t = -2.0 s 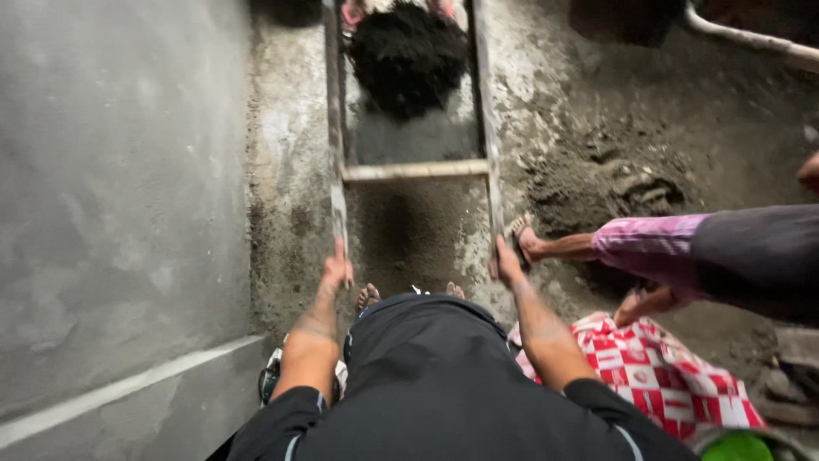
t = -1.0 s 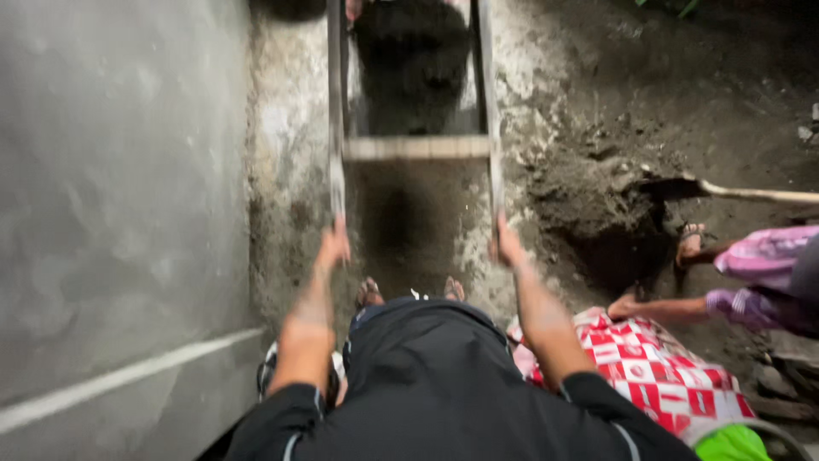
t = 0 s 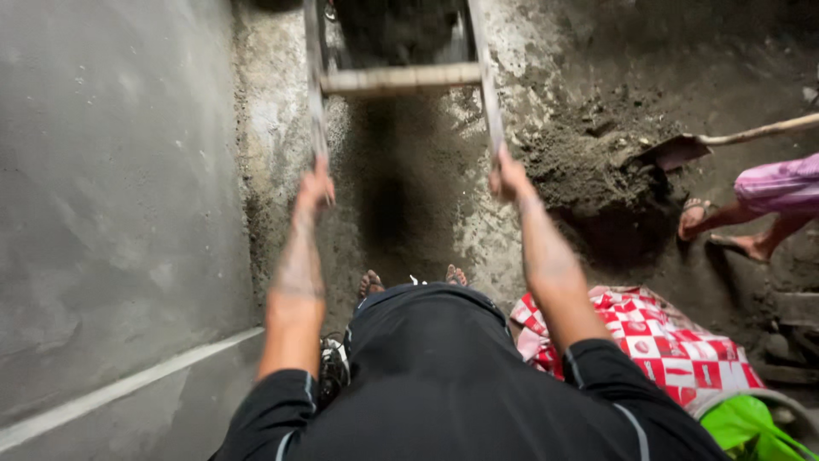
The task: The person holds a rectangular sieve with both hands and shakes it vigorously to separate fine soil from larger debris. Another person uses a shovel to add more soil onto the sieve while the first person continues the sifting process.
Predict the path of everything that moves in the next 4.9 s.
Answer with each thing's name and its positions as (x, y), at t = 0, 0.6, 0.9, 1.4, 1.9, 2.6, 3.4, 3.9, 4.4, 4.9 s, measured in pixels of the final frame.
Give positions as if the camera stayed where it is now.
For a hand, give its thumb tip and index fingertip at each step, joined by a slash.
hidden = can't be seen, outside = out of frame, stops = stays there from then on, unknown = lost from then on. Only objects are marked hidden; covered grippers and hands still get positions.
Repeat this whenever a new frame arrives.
rectangular wooden-framed mesh sieve: (397, 38) (406, 64) (395, 11) (405, 70) (396, 14) (393, 49) (401, 72) (395, 63) (390, 47) (394, 79)
left hand: (331, 149)/(345, 196) (351, 255)/(360, 292) (329, 151)/(343, 196) (346, 263)/(359, 292) (327, 122)/(338, 162) (329, 178)/(343, 224) (342, 224)/(352, 263) (337, 231)/(348, 268) (333, 187)/(343, 231) (336, 265)/(348, 299)
right hand: (493, 139)/(484, 169) (497, 242)/(483, 275) (493, 142)/(484, 166) (499, 250)/(482, 281) (507, 106)/(492, 142) (490, 168)/(479, 215) (488, 211)/(481, 244) (494, 213)/(483, 250) (486, 173)/(476, 211) (494, 253)/(475, 288)

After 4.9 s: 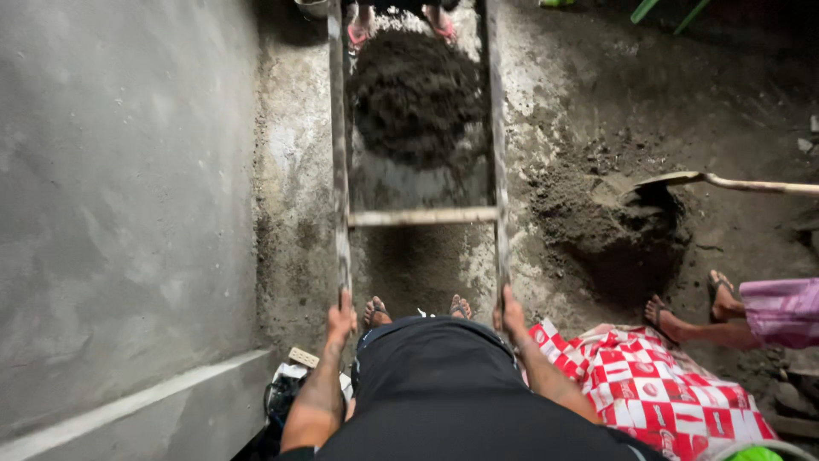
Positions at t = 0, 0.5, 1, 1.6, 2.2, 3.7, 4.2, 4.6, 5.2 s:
rectangular wooden-framed mesh sieve: (418, 110) (415, 68) (414, 118) (413, 84) (412, 79) (420, 106) (414, 68) (417, 110) (414, 74)
left hand: (351, 286)/(361, 320) (350, 175)/(358, 220) (351, 289)/(360, 319) (347, 205)/(359, 252) (353, 211)/(359, 254) (358, 283)/(364, 311) (335, 160)/(350, 196) (351, 286)/(361, 314) (345, 183)/(358, 229)
right hand: (507, 280)/(487, 315) (508, 174)/(495, 199) (506, 285)/(486, 314) (511, 196)/(493, 227) (504, 206)/(490, 245) (507, 279)/(492, 305) (517, 161)/(501, 188) (505, 282)/(488, 311) (510, 181)/(499, 207)

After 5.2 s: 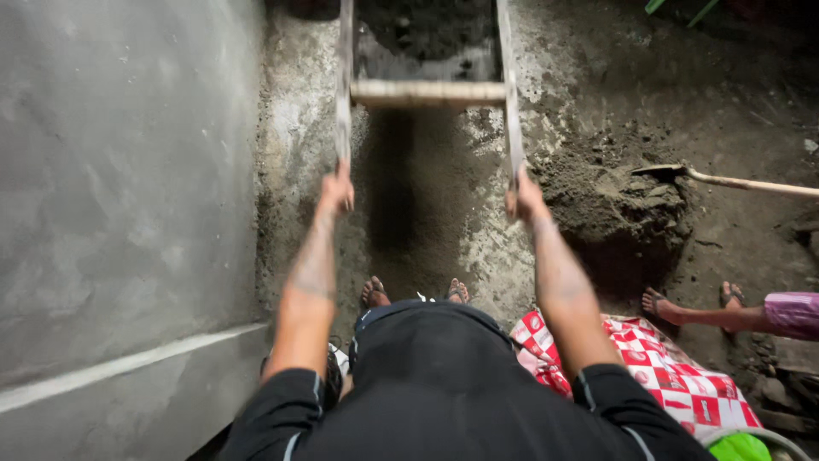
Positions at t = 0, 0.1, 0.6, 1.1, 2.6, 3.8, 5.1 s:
rectangular wooden-framed mesh sieve: (426, 42) (426, 58) (423, 59) (428, 76) (437, 41) (433, 76) (427, 69)
left hand: (352, 152)/(362, 199) (353, 196)/(360, 235) (352, 202)/(359, 243) (352, 240)/(365, 274) (362, 126)/(367, 163) (356, 254)/(364, 286) (357, 212)/(363, 245)
right hand: (517, 158)/(503, 185) (511, 200)/(494, 230) (505, 204)/(489, 223) (509, 244)/(490, 281) (535, 140)/(524, 164) (512, 251)/(491, 290) (510, 209)/(495, 244)

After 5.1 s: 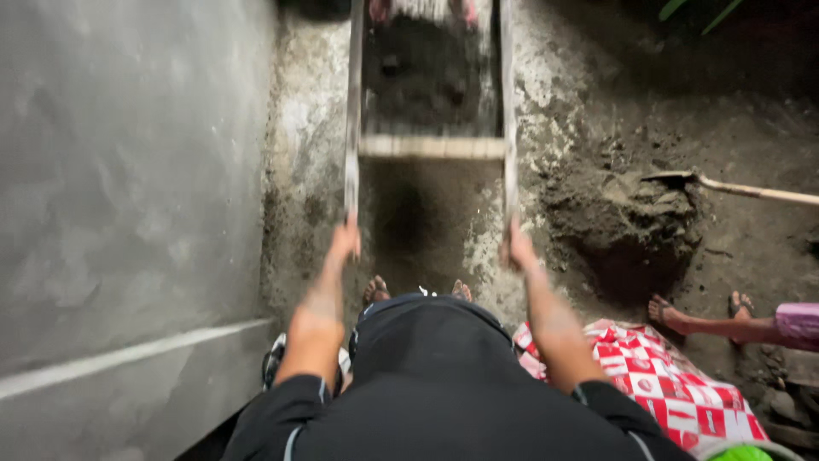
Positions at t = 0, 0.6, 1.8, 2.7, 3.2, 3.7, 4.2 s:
rectangular wooden-framed mesh sieve: (433, 70) (432, 97) (433, 73) (438, 71) (441, 62) (444, 68) (444, 84)
left hand: (361, 211)/(365, 244) (361, 272)/(366, 305) (364, 216)/(369, 247) (368, 224)/(367, 253) (365, 214)/(369, 243) (371, 208)/(374, 241) (367, 245)/(369, 264)
right hand: (513, 212)/(498, 246) (510, 274)/(488, 306) (511, 219)/(495, 250) (513, 225)/(499, 258) (520, 217)/(503, 249) (519, 206)/(504, 245) (519, 250)/(501, 280)

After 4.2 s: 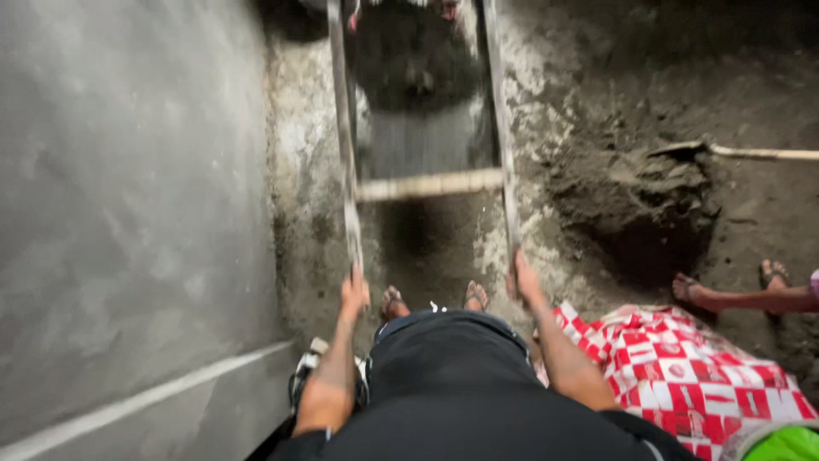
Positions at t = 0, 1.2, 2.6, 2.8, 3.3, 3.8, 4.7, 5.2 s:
rectangular wooden-framed mesh sieve: (421, 92) (418, 108) (416, 85) (423, 115) (418, 62) (422, 116) (422, 118) (426, 79)
left hand: (365, 261)/(371, 278) (361, 275)/(376, 314) (349, 190)/(361, 224) (362, 277)/(377, 311) (355, 163)/(362, 206) (368, 284)/(378, 310) (358, 281)/(374, 309) (353, 140)/(358, 182)
right hand: (519, 248)/(504, 280) (508, 266)/(498, 300) (513, 167)/(502, 213) (511, 276)/(502, 285) (509, 149)/(505, 185) (512, 277)/(503, 303) (516, 267)/(499, 305) (534, 133)/(519, 152)

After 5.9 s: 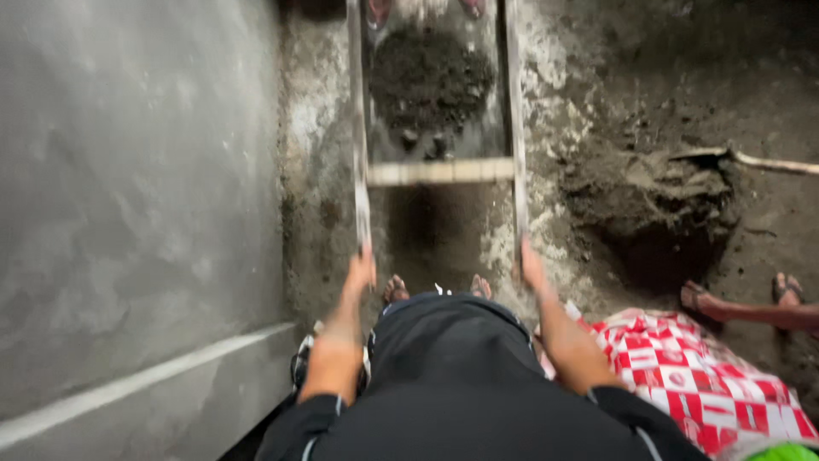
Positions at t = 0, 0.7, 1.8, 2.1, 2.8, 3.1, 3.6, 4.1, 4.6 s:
rectangular wooden-framed mesh sieve: (436, 83) (441, 99) (436, 100) (433, 48) (440, 104) (440, 62) (443, 112) (440, 62) (439, 107)
left hand: (374, 240)/(381, 269) (374, 278)/(384, 307) (373, 277)/(383, 317) (365, 157)/(372, 197) (376, 263)/(386, 303) (369, 135)/(374, 184) (377, 280)/(388, 306) (361, 116)/(362, 158) (372, 272)/(386, 308)
right hand: (516, 248)/(518, 227) (512, 297)/(520, 271) (523, 272)/(505, 304) (527, 151)/(526, 186) (522, 274)/(521, 260) (545, 125)/(532, 150) (526, 276)/(507, 309) (550, 120)/(533, 145) (523, 273)/(509, 304)

